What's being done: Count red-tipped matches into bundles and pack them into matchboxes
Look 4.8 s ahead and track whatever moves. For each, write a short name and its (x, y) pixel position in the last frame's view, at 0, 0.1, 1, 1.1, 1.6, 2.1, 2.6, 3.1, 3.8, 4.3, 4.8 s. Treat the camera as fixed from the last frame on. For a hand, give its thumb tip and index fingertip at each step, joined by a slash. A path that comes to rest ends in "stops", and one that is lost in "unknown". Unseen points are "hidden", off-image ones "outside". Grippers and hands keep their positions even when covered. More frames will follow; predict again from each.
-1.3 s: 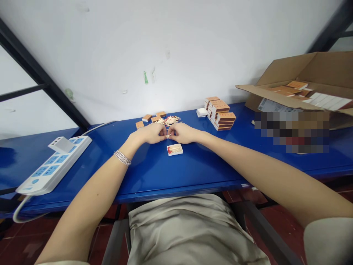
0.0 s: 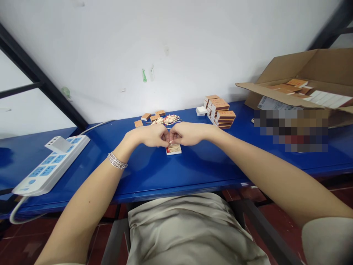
small bundle of red-tipped matches: hidden hidden (165, 142) (165, 142) (165, 142) (167, 140) (167, 139) (167, 140) (166, 139) (170, 143) (170, 147)
left hand: (167, 146)/(163, 147) (167, 146)/(163, 147) (163, 130)/(164, 126) (164, 129)/(164, 128) (165, 139)/(162, 139) (167, 144)/(163, 143) (166, 147)/(164, 142) (164, 144)/(163, 143) (164, 142)/(161, 142) (168, 131)/(164, 138) (166, 133)/(160, 138)
right hand: (174, 144)/(174, 144) (174, 143)/(174, 144) (178, 148)/(176, 148) (179, 147)/(177, 147) (182, 147)/(179, 148) (180, 148)/(177, 149) (182, 141)/(176, 139) (170, 141)/(170, 139) (171, 141)/(168, 140) (178, 142)/(178, 144) (175, 147)/(175, 148)

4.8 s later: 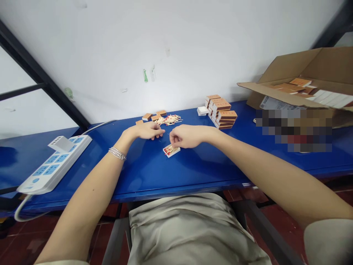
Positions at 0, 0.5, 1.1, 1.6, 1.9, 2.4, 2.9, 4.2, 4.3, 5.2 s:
white matchbox tray with matches: (172, 150) (170, 149) (170, 150) (162, 129) (159, 129) (163, 134) (167, 141) stops
left hand: (167, 133)/(160, 138) (163, 159)/(167, 142) (168, 162)/(175, 143) (172, 138)/(159, 128) (168, 135)/(155, 125) (168, 142)/(163, 132) (162, 147)/(167, 131) (165, 145)/(166, 137) (165, 145)/(167, 137) (167, 146)/(165, 131)
right hand: (176, 147)/(176, 148) (175, 147)/(173, 141) (176, 141)/(174, 137) (178, 124)/(180, 123) (177, 126)/(179, 126) (177, 128)/(178, 128) (170, 147)/(168, 139) (171, 136)/(165, 136) (169, 136)/(166, 137) (166, 130)/(164, 128)

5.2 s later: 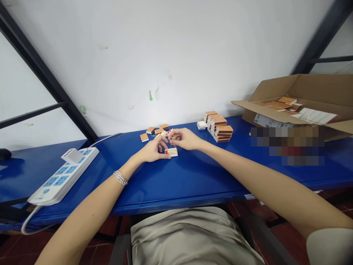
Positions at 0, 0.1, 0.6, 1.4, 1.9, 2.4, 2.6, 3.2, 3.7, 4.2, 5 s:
white matchbox tray with matches: (172, 152) (171, 152) (170, 151) (171, 156) (169, 155) (172, 148) (172, 147) (171, 144) (169, 134) stops
orange matchbox sleeve: (144, 137) (144, 137) (144, 137) (144, 137) (145, 138) (147, 143) (150, 139) (153, 138) (158, 145) (155, 138) (155, 139)
left hand: (171, 158)/(169, 144) (170, 158)/(167, 144) (170, 157)/(167, 144) (166, 158)/(172, 145) (149, 144)/(147, 134) (149, 148)/(149, 136) (149, 145)/(150, 134) (153, 145)/(155, 131) (154, 145)/(161, 136) (154, 136)/(159, 133) (154, 137)/(158, 135)
right hand: (170, 143)/(168, 141) (169, 144)/(170, 142) (172, 148)/(175, 148) (169, 147)/(174, 147) (168, 164)/(169, 153) (178, 152)/(172, 143) (177, 152)/(172, 142) (174, 148)/(171, 138) (172, 140)/(171, 128) (172, 140)/(170, 130) (173, 142)/(169, 133)

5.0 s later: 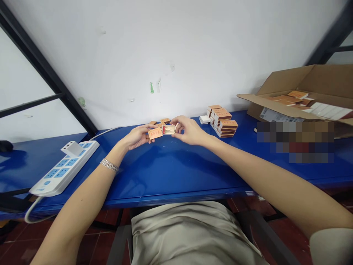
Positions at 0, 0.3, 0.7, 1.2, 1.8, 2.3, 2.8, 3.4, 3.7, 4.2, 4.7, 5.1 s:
white matchbox tray with matches: (169, 130) (169, 130) (168, 130) (168, 130) (167, 133) (169, 133) (168, 132) (167, 148) (166, 154) (166, 154) (166, 154) (171, 143)
orange matchbox sleeve: (156, 132) (156, 133) (155, 133) (155, 133) (154, 134) (156, 134) (154, 132) (152, 132) (153, 133) (152, 134) (154, 140) (156, 141)
left hand: (154, 130)/(159, 129) (154, 130)/(158, 129) (153, 130)/(158, 129) (153, 130)/(159, 129) (154, 129)/(159, 129) (155, 128)/(160, 129) (154, 127)/(159, 128) (152, 127)/(156, 129) (154, 128)/(157, 130) (154, 129)/(156, 131) (153, 133)/(155, 136) (160, 152)/(161, 139)
right hand: (174, 136)/(171, 127) (174, 136)/(170, 127) (174, 136)/(170, 127) (172, 136)/(169, 127) (172, 138)/(167, 129) (173, 138)/(167, 131) (172, 138)/(168, 130) (172, 153)/(167, 146) (173, 142)/(169, 142) (174, 144)/(171, 146) (168, 161)/(164, 149) (169, 150)/(171, 146)

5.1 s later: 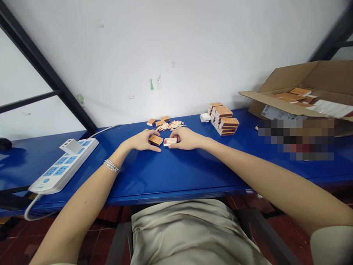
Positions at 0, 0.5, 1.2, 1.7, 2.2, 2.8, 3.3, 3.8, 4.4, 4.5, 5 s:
orange matchbox sleeve: (156, 139) (158, 135) (159, 132) (160, 132) (162, 132) (168, 137) (168, 139) (163, 132) (196, 109) (218, 104) (227, 117)
left hand: (160, 150)/(160, 137) (163, 142)/(161, 134) (165, 140)/(160, 129) (166, 141)/(162, 127) (166, 142)/(163, 128) (168, 151)/(173, 123) (169, 151)/(173, 128) (169, 141)/(164, 124) (172, 140)/(165, 123) (171, 140)/(165, 124) (170, 141)/(165, 127)
right hand: (169, 148)/(171, 144) (167, 142)/(172, 139) (168, 142)/(172, 137) (168, 141)/(172, 137) (165, 141)/(172, 137) (166, 148)/(167, 129) (166, 150)/(166, 137) (166, 143)/(168, 132) (201, 112)/(201, 106) (221, 106)/(222, 101) (233, 119)/(233, 116)

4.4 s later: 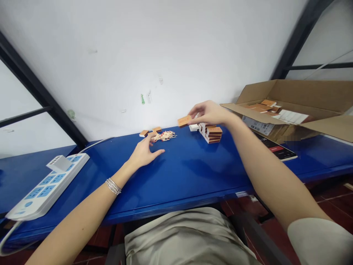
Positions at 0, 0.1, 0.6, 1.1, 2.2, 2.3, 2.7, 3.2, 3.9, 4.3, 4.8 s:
orange matchbox sleeve: (185, 121) (204, 116) (213, 127) stops
empty white matchbox tray: (194, 127) (194, 127) (194, 127) (194, 127) (194, 127) (194, 127) (194, 127) (194, 127) (194, 127) (192, 126) (181, 129)
left hand: (164, 151)/(157, 135) (164, 151)/(157, 136) (163, 151)/(158, 139) (161, 151)/(158, 139) (151, 144)/(149, 139) (152, 144)/(150, 139) (154, 145)/(154, 140) (157, 146)/(157, 141) stops
right hand: (188, 124)/(189, 118) (206, 118)/(206, 114) (218, 129)/(218, 125) (200, 124)/(205, 121) (165, 142)/(168, 130) (164, 141)/(166, 131) (165, 141)/(164, 134) (164, 139)/(162, 136) (177, 134)/(180, 129) (186, 135)/(188, 129) (187, 132)/(182, 127)

